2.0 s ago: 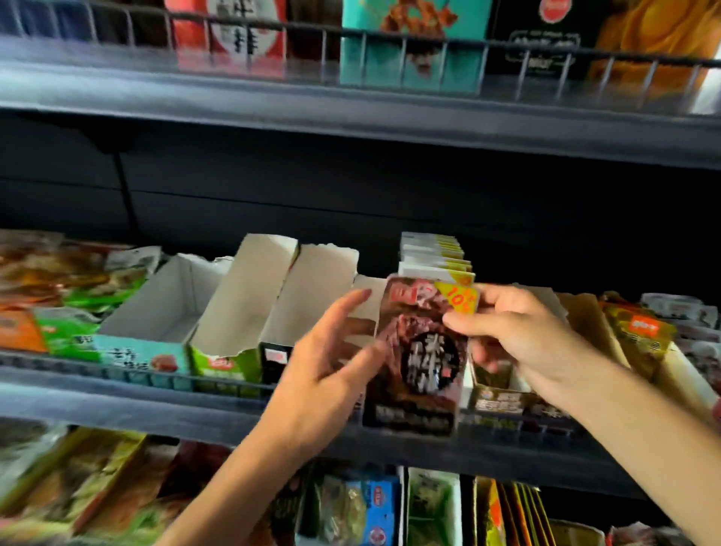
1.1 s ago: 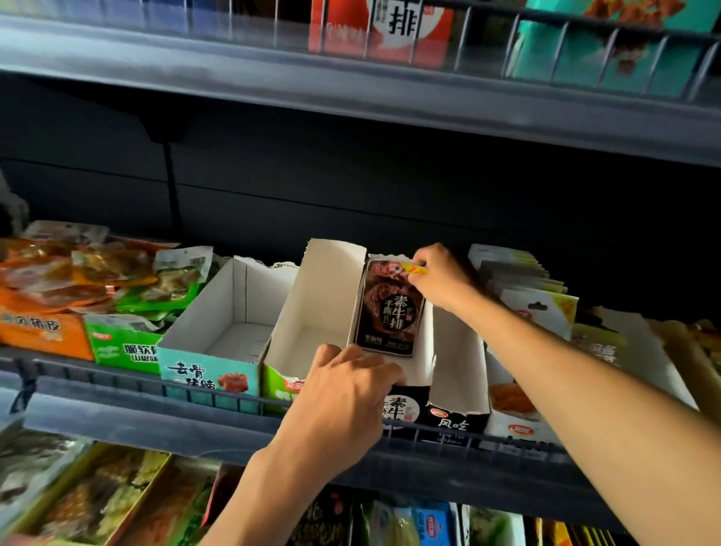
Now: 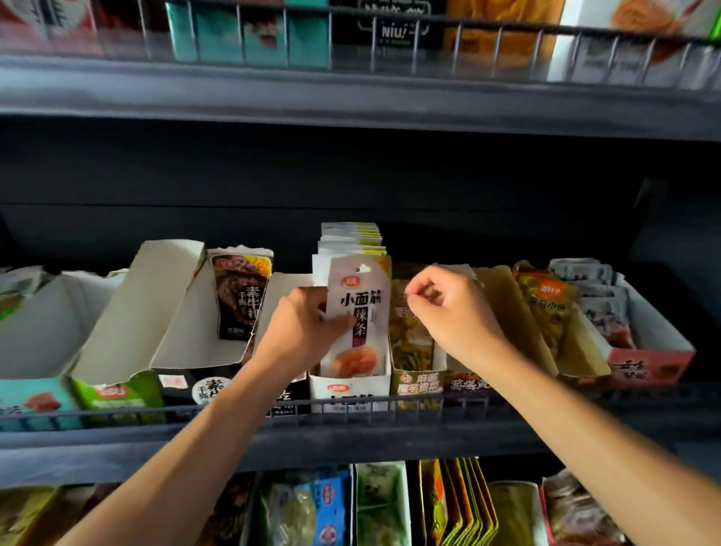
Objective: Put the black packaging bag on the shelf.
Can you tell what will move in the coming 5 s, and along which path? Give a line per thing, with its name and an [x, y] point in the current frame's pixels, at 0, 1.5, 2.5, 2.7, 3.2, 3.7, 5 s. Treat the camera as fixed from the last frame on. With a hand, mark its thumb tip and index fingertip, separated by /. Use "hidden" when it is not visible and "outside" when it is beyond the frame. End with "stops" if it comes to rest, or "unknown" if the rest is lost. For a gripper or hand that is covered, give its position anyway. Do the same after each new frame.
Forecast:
left hand: [349, 322]/[348, 312] [521, 377]/[523, 378] [530, 370]/[531, 376] [530, 373]/[528, 380] [532, 373]/[531, 379] [522, 387]/[519, 364] outside/[294, 508]
right hand: [410, 293]/[404, 292] [512, 284]/[509, 287] [553, 266]/[548, 267] [558, 325]/[567, 331] [560, 310]/[548, 301] [601, 329]/[594, 298] outside/[403, 517]

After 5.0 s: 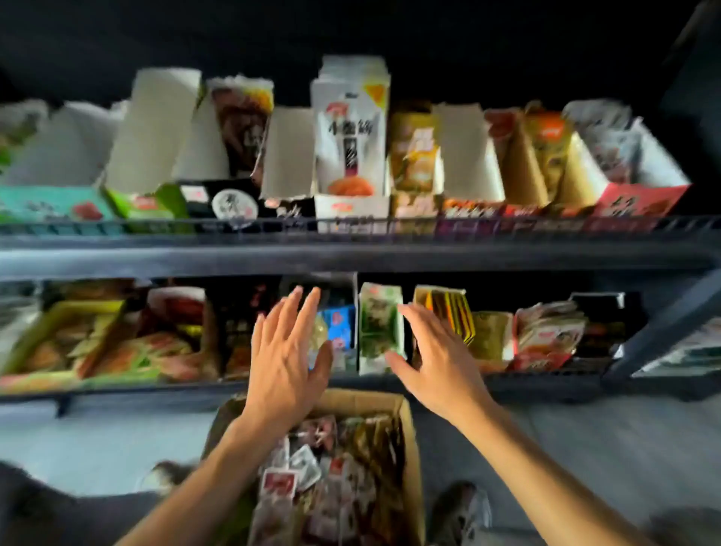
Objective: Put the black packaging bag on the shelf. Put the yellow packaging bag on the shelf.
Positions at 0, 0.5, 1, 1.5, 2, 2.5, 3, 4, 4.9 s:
gold and orange fish snack packets: hidden [368, 435] [369, 434] [364, 435] [329, 430] [301, 377] [307, 343] [305, 343] [339, 306]
yellow konjac snack packets: hidden hidden hidden hidden [350, 433] [332, 375] [317, 364] [274, 337] [244, 323]
left hand: [327, 346]/[309, 295] [262, 516]/[261, 507] [289, 493]/[295, 473] [291, 485]/[299, 473] [315, 417]/[325, 413] [308, 374]/[318, 368] [318, 355]/[291, 298] [317, 335]/[322, 327] [284, 321]/[288, 311]
right hand: [384, 354]/[396, 307] [355, 477]/[362, 448] [351, 454]/[380, 424] [372, 432]/[377, 440] [345, 408]/[338, 405] [328, 377]/[319, 359] [298, 328]/[307, 329] [312, 333]/[329, 308] [350, 324]/[348, 316]

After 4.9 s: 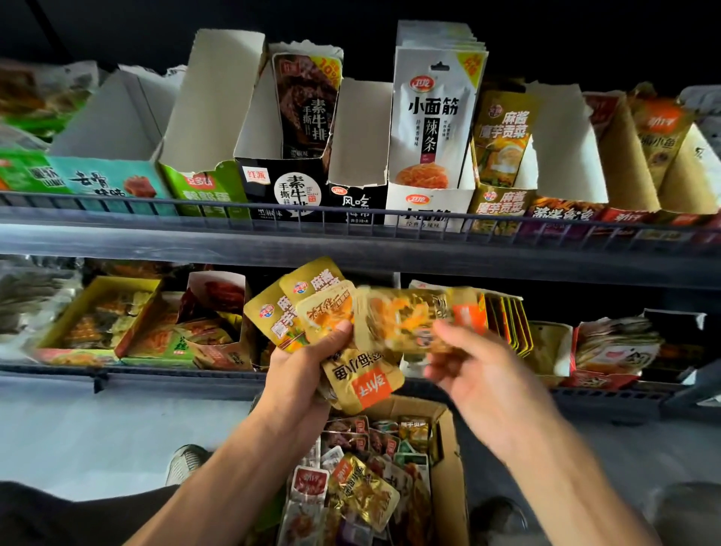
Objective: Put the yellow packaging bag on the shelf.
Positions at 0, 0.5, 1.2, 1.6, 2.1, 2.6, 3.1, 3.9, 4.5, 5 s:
gold and orange fish snack packets: [419, 320] [400, 334] [435, 301] [564, 226] [652, 226] outside [662, 155] [678, 148] stops
yellow konjac snack packets: [304, 326] [290, 316] [342, 327] [473, 270] [570, 263] [566, 206] [560, 205] [542, 202] [528, 227] [526, 224]
single gold and orange fish snack packet: hidden hidden hidden hidden hidden hidden hidden hidden [460, 222] [430, 223]
left hand: [351, 329]/[350, 315] [319, 307]/[341, 297] [367, 300]/[375, 297] [501, 230]/[516, 234] [613, 264]/[612, 237] [606, 196]/[601, 178] [600, 195]/[594, 169] [561, 171]/[561, 172] [481, 209]/[489, 202] [423, 163]/[470, 186]
right hand: [428, 340]/[422, 329] [398, 360]/[402, 341] [442, 317]/[441, 295] [583, 258]/[608, 183] [691, 222]/[685, 197] outside [667, 147]/[688, 99] [549, 219]/[564, 170] [529, 224]/[513, 207] [528, 212]/[514, 189]

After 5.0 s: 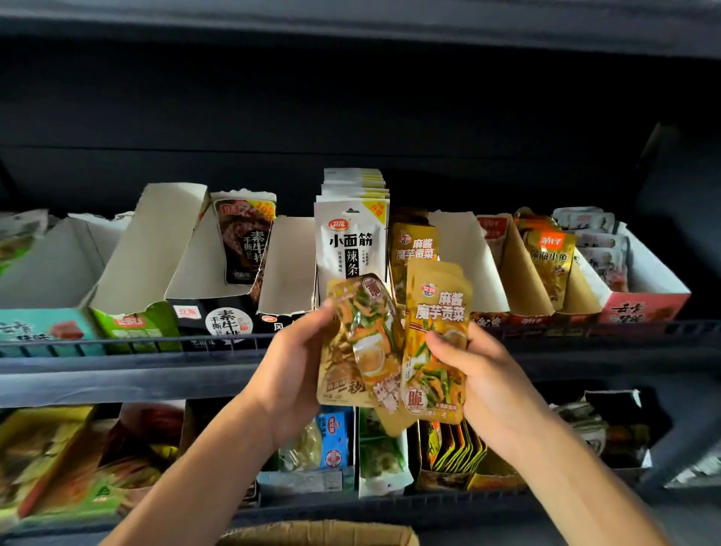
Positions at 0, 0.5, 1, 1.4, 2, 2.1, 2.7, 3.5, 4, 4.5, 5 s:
yellow konjac snack packets: [435, 343] [430, 348] [469, 314] [437, 311] [414, 235] [405, 249] [416, 266] stops
single gold and orange fish snack packet: [344, 355] [333, 325] [334, 336] [405, 388] [341, 343] [341, 344] [339, 348] [345, 348] [481, 298] [597, 237] [559, 271]
left hand: [332, 302]/[378, 317] [365, 316]/[357, 306] [354, 310]/[350, 301] [404, 327]/[412, 325] [342, 307]/[347, 312] [342, 308]/[347, 312] [340, 313]/[348, 318] [341, 317]/[356, 320] [461, 310]/[449, 296] [463, 332]/[471, 305] [450, 334]/[466, 316]
right hand: [428, 339]/[417, 315] [427, 332]/[408, 318] [471, 307]/[453, 289] [439, 300]/[447, 273] [411, 242]/[423, 212] [411, 254]/[416, 220] [417, 269]/[428, 226] [391, 319]/[398, 293] [508, 319]/[510, 298] [616, 215]/[600, 212] [572, 236]/[557, 236]

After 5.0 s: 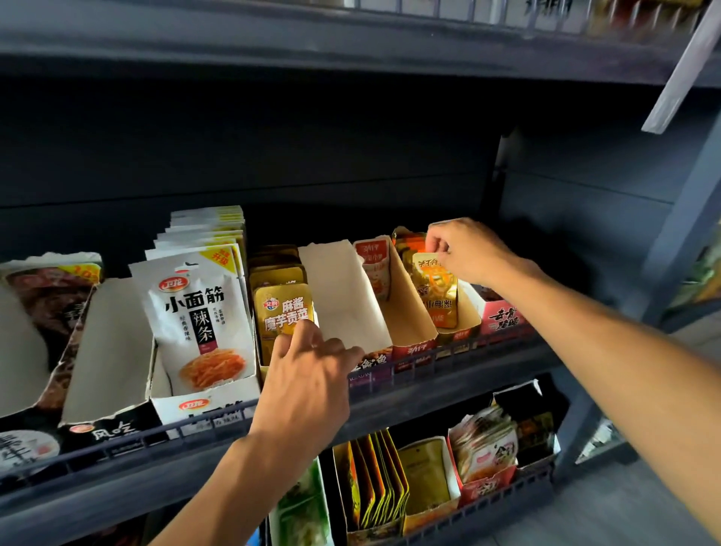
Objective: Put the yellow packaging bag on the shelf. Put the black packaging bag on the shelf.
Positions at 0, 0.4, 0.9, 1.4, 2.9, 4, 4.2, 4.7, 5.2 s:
left hand: [334, 383]/[348, 360] [328, 417]/[342, 365] outside outside outside outside outside outside outside
right hand: [442, 252]/[428, 254] [439, 305]/[437, 303] outside outside outside outside outside outside outside

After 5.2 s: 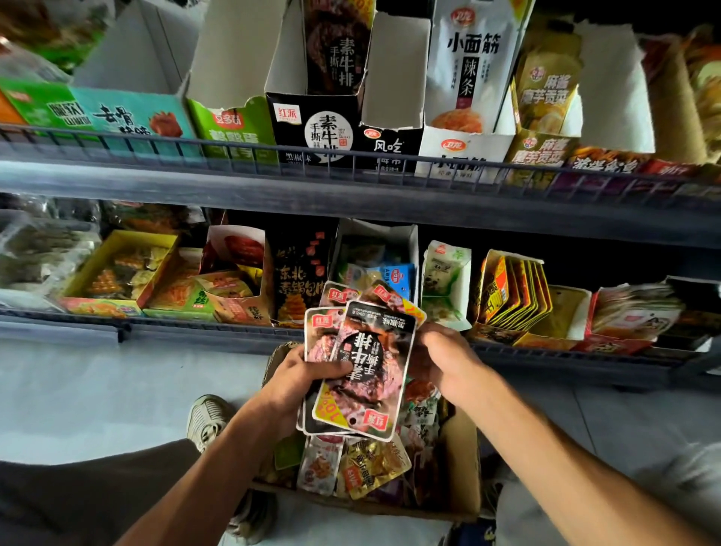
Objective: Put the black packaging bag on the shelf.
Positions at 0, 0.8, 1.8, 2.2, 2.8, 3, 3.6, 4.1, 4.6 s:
stack of black vegetarian steak packets: [360, 366] [356, 341] [354, 331] [349, 336] [365, 330] [364, 346] [364, 344] [363, 324] [376, 313]
left hand: [351, 377]/[352, 358] [347, 352]/[343, 342] [325, 316]/[329, 314] [316, 310]/[326, 311] [337, 330]/[335, 322] [351, 334]/[350, 326] [344, 334]/[350, 330] [330, 312]/[330, 314] [329, 297]/[343, 296]
right hand: [412, 334]/[404, 325] [385, 329]/[392, 328] [389, 328]/[388, 315] [377, 340]/[377, 323] [399, 307]/[405, 299] [371, 329]/[387, 305] [368, 332]/[379, 320] [401, 313]/[401, 300] [388, 312]/[396, 298]

